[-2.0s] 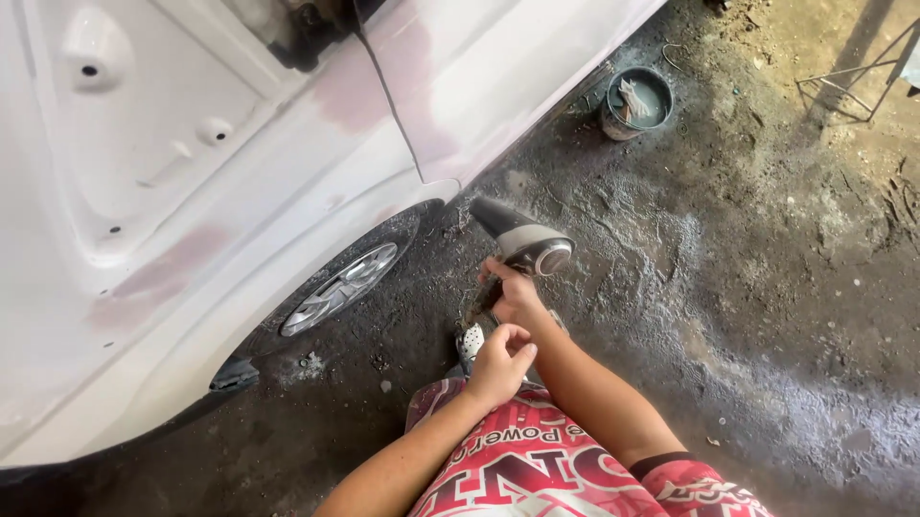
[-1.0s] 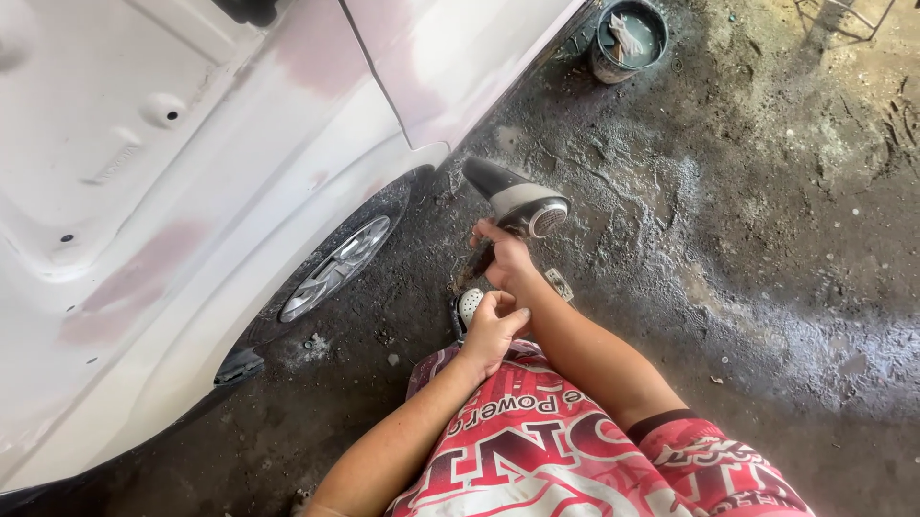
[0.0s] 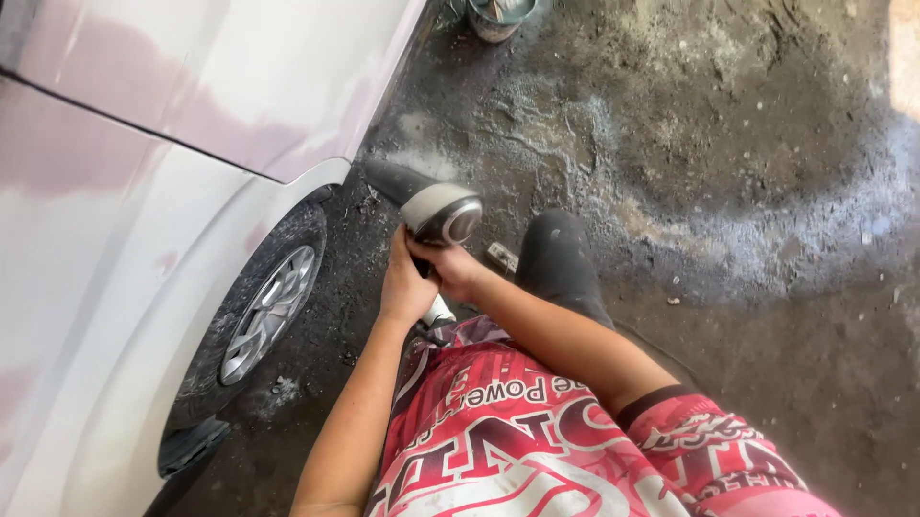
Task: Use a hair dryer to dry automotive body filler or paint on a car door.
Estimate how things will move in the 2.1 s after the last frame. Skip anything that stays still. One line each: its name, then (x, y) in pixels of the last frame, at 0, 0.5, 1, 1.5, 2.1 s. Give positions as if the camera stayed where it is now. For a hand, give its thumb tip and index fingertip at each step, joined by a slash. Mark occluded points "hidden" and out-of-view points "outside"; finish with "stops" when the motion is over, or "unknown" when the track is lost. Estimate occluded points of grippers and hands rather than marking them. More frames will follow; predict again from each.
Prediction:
black and silver hair dryer: (428, 208) (446, 184) (468, 153) (450, 132) (460, 107)
left hand: (435, 263)/(403, 219) (456, 210)/(439, 205) (482, 180)/(466, 180) (473, 148)/(453, 152) (484, 115)/(465, 126)
right hand: (411, 240)/(404, 237) (563, 208)/(547, 197) (715, 125)/(708, 128) outside outside

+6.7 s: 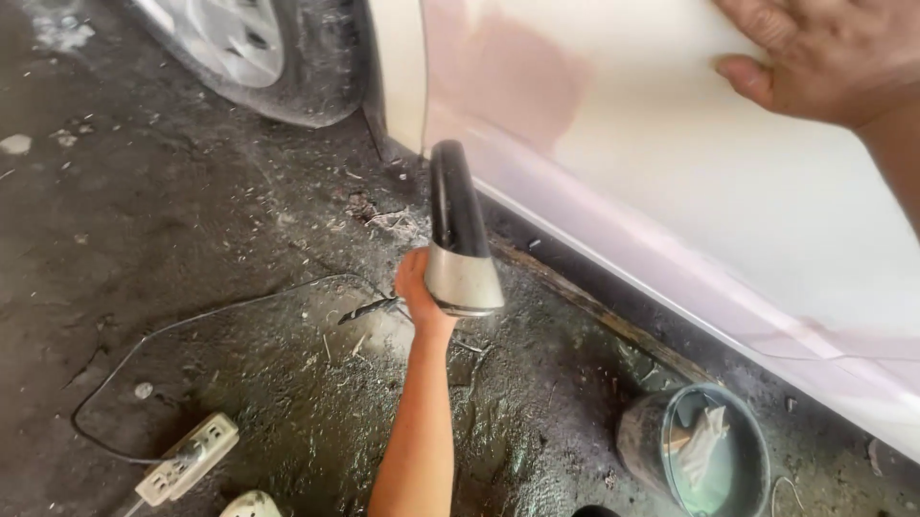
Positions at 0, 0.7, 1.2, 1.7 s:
black and silver hair dryer: (460, 258) (440, 273) (456, 267) (467, 263)
left hand: (454, 263)/(442, 258) (451, 289)/(425, 261) (464, 281)/(440, 258) (473, 273)/(453, 257)
right hand: (735, 59)/outside (741, 39)/outside (744, 54)/outside (771, 42)/outside

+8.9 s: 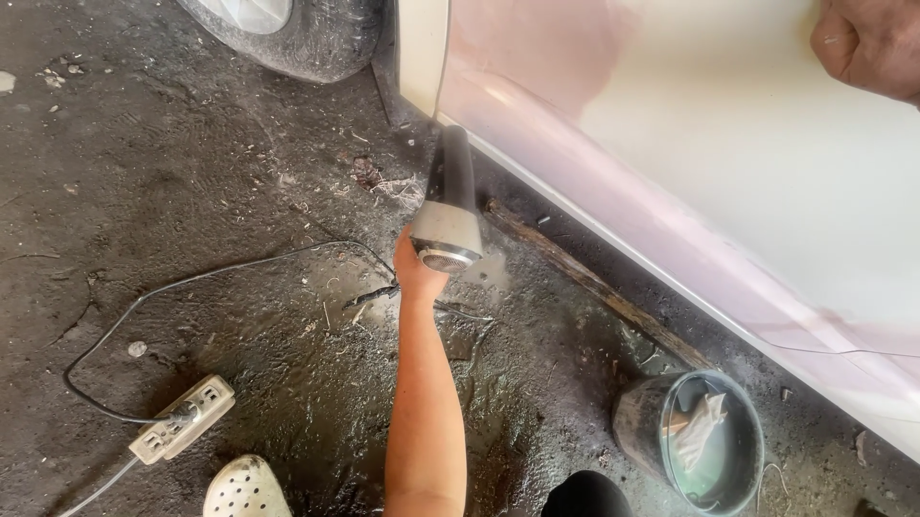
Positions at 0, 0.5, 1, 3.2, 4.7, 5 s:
black and silver hair dryer: (447, 217) (457, 223) (480, 237) (511, 265) (607, 368) (579, 365)
left hand: (458, 248)/(428, 223) (463, 254)/(437, 227) (471, 266)/(457, 242) (503, 295)/(489, 269) (426, 416)/(441, 387) (388, 403)/(396, 373)

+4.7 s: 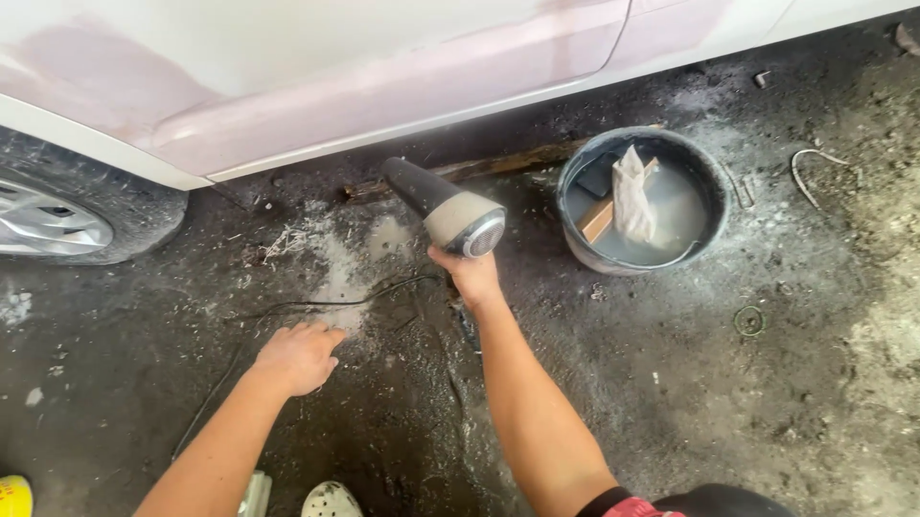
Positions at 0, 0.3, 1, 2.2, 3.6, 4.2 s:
black and silver hair dryer: (451, 213) (438, 230) (465, 217) (562, 186) (540, 168) (572, 167)
left hand: (333, 363)/(342, 335) (324, 377)/(326, 353) (312, 386)/(314, 367) (304, 382)/(305, 364) (317, 378)/(319, 362) (315, 383)/(316, 365)
right hand: (429, 250)/(441, 229) (418, 267)/(432, 240) (438, 253)/(451, 232) (511, 205)/(543, 192) (494, 192)/(517, 179) (519, 187)/(554, 173)

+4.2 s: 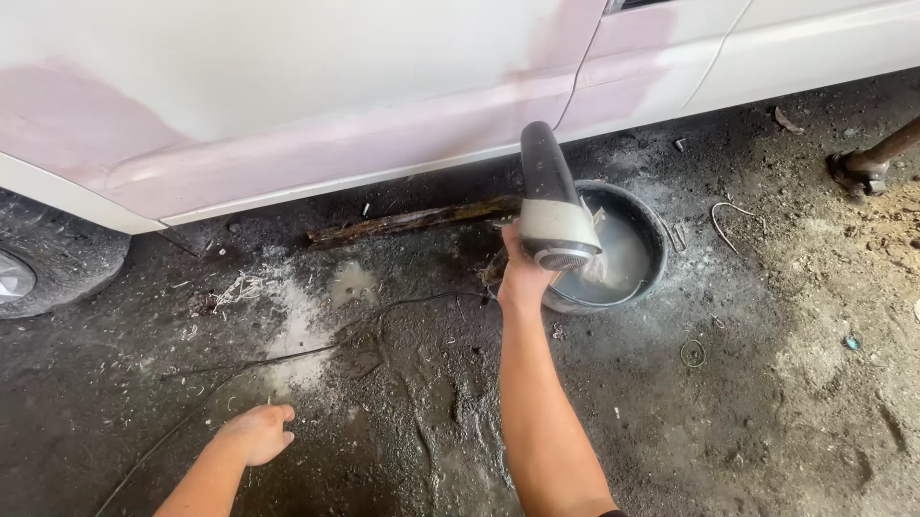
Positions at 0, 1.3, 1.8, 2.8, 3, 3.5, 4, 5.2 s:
black and silver hair dryer: (553, 210) (455, 238) (529, 222) (491, 229) (462, 234) (403, 260) (434, 251) (437, 254)
right hand: (505, 227)/(536, 215) (433, 277)/(451, 252) (488, 250)/(520, 229) (459, 261)/(486, 239) (435, 269)/(461, 245) (404, 298)/(413, 274) (429, 292)/(441, 265) (433, 290)/(443, 264)

